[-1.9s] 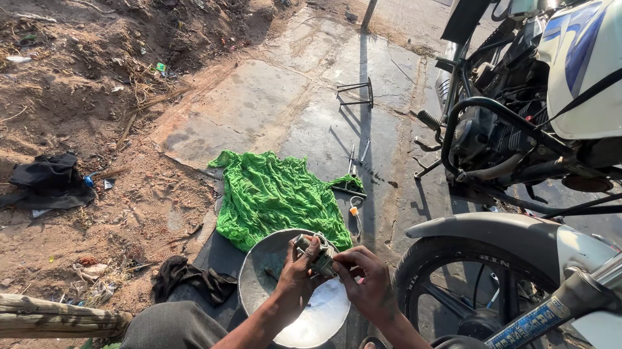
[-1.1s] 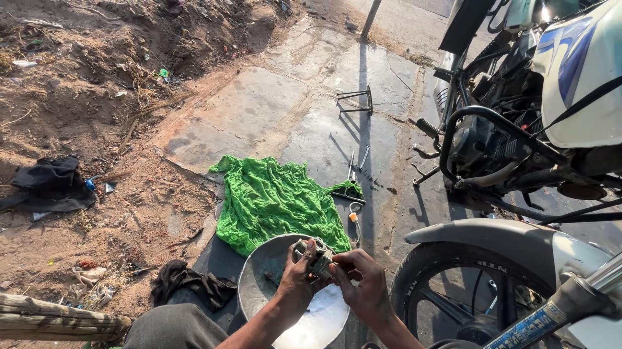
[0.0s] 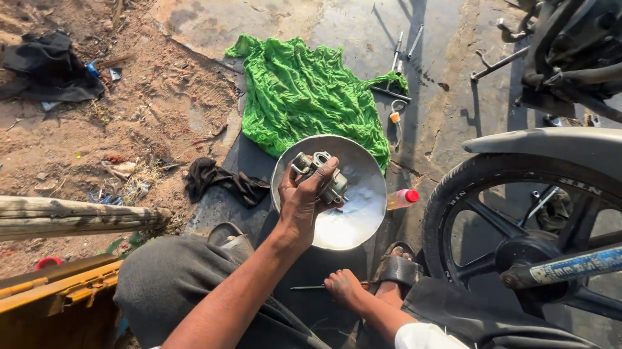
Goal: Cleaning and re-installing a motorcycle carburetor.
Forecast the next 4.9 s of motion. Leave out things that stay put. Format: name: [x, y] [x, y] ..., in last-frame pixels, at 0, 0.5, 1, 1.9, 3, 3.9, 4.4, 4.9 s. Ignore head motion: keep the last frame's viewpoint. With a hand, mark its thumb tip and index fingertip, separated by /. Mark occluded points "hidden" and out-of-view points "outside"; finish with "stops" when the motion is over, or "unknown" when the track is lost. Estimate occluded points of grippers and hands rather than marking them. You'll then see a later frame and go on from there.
metal carburetor: [322, 176] [305, 164] [309, 164] [292, 137] [272, 139] [341, 153] [333, 151] [328, 152]
orange-handled screwdriver: [335, 286] [323, 311] [332, 291] [361, 227] [338, 205] [465, 202] [430, 198] [411, 206]
left hand: [330, 164]/[317, 160] [298, 143]/[309, 150] [301, 141]/[309, 150] [262, 118]/[295, 133] [257, 119]/[274, 134] [339, 136]/[346, 148] [362, 172]/[344, 155] [355, 173]/[340, 147]
right hand: [328, 293]/[330, 289] [316, 302]/[321, 290] [309, 265]/[307, 266] [355, 222]/[348, 210] [339, 217]/[333, 195] [495, 220]/[504, 212] [464, 227]/[473, 221] [447, 238]/[455, 231]

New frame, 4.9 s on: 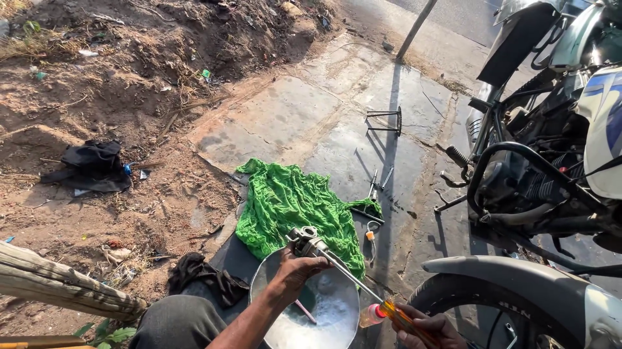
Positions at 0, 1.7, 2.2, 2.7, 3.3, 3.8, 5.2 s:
orange-handled screwdriver: [377, 299] hidden hidden [352, 315] [354, 318] [352, 316] [345, 310]
left hand: [325, 261]/[315, 239] [319, 244]/[315, 244] [319, 244]/[314, 244] [317, 243]/[314, 247] [319, 244]/[313, 243] [317, 243]/[314, 246] [306, 228]/[307, 234]

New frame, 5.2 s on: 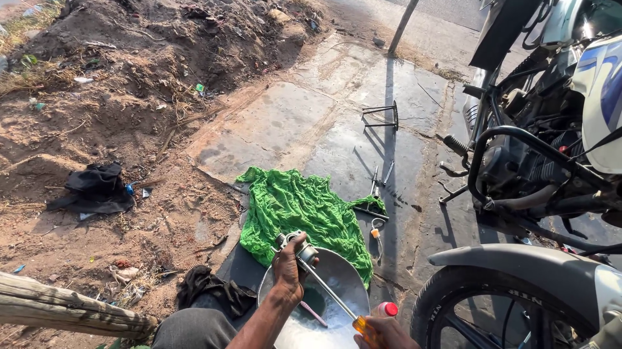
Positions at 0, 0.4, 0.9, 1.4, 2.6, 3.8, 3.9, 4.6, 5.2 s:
orange-handled screwdriver: [350, 313] [350, 308] [344, 307] [342, 305] [354, 297] [361, 290] [360, 290] [361, 286] [360, 297]
left hand: [302, 234]/[304, 240] [300, 227]/[300, 234] [293, 225]/[294, 233] [294, 226]/[293, 231] [284, 216]/[291, 220] [298, 220]/[300, 222] [297, 220]/[303, 223] [297, 223]/[297, 227] [302, 229]/[304, 230]
right hand: [360, 333]/[368, 318] [362, 328]/[369, 312] [357, 336]/[357, 312] [351, 324]/[355, 312] [366, 317]/[368, 305] [373, 310]/[379, 295] [374, 311]/[380, 296] [374, 314]/[379, 294] [371, 325]/[378, 309]

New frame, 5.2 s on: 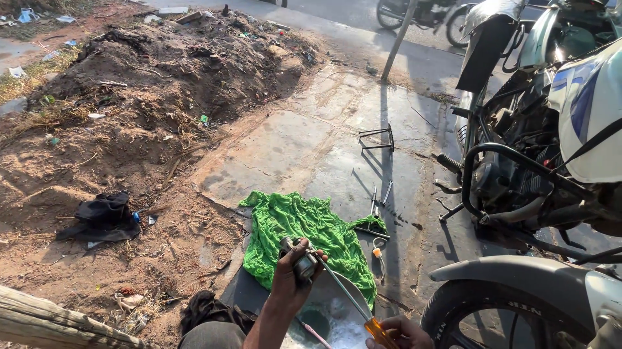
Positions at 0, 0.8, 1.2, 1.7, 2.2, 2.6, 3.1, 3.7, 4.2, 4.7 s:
orange-handled screwdriver: [362, 311] [360, 313] [359, 316] [363, 313] [361, 316] [356, 317] [355, 313] [358, 312] [343, 300] [335, 299]
left hand: [302, 243]/[304, 244] [303, 242]/[304, 241] [303, 243]/[304, 243] [306, 243]/[306, 242] [305, 244]/[305, 242] [303, 247]/[301, 242] [304, 248]/[299, 247] [300, 246]/[299, 240] [295, 245]/[291, 246] [294, 236]/[288, 241]
right hand: [374, 340]/[380, 323] [381, 324]/[372, 332] [370, 334]/[370, 329] [378, 329]/[381, 326] [381, 329]/[373, 333] [378, 326]/[371, 332] [374, 326]/[367, 333] [376, 321]/[373, 330] [351, 324]/[360, 306] [344, 321]/[347, 299]

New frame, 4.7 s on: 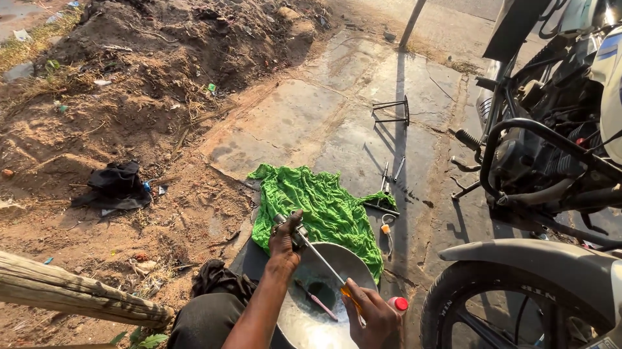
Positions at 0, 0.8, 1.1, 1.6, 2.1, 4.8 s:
left hand: [299, 213]/[294, 218] [307, 227]/[301, 226] [311, 233]/[306, 232] [307, 223]/[305, 223] [312, 227]/[306, 225] unknown
right hand: [346, 300]/[350, 279] [346, 301]/[351, 288] [349, 303]/[351, 296] [347, 304]/[351, 280] [348, 301]/[353, 279] unknown

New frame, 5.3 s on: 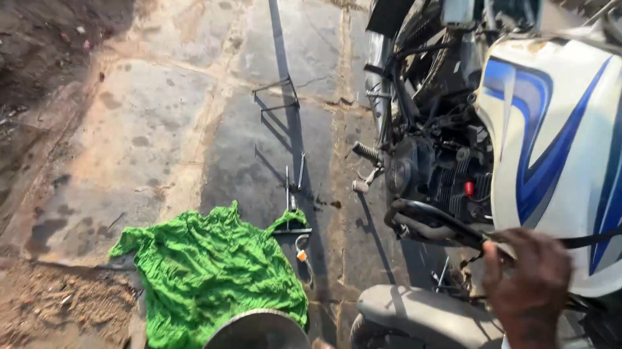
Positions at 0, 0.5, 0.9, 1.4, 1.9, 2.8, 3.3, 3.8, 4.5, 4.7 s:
metal carburetor: hidden outside [316, 191] [407, 136] [410, 162] [436, 123] [423, 120] [429, 125] [465, 109] [465, 117]
right hand: [468, 246]/[485, 234] [452, 199]/[456, 206] [436, 199]/[450, 213] [442, 213]/[455, 219] [431, 294]/[438, 296] [515, 207]/[501, 194] [484, 131]/[484, 120] [482, 141]/[470, 128] [484, 91]/[489, 108] [479, 111]/[487, 112]

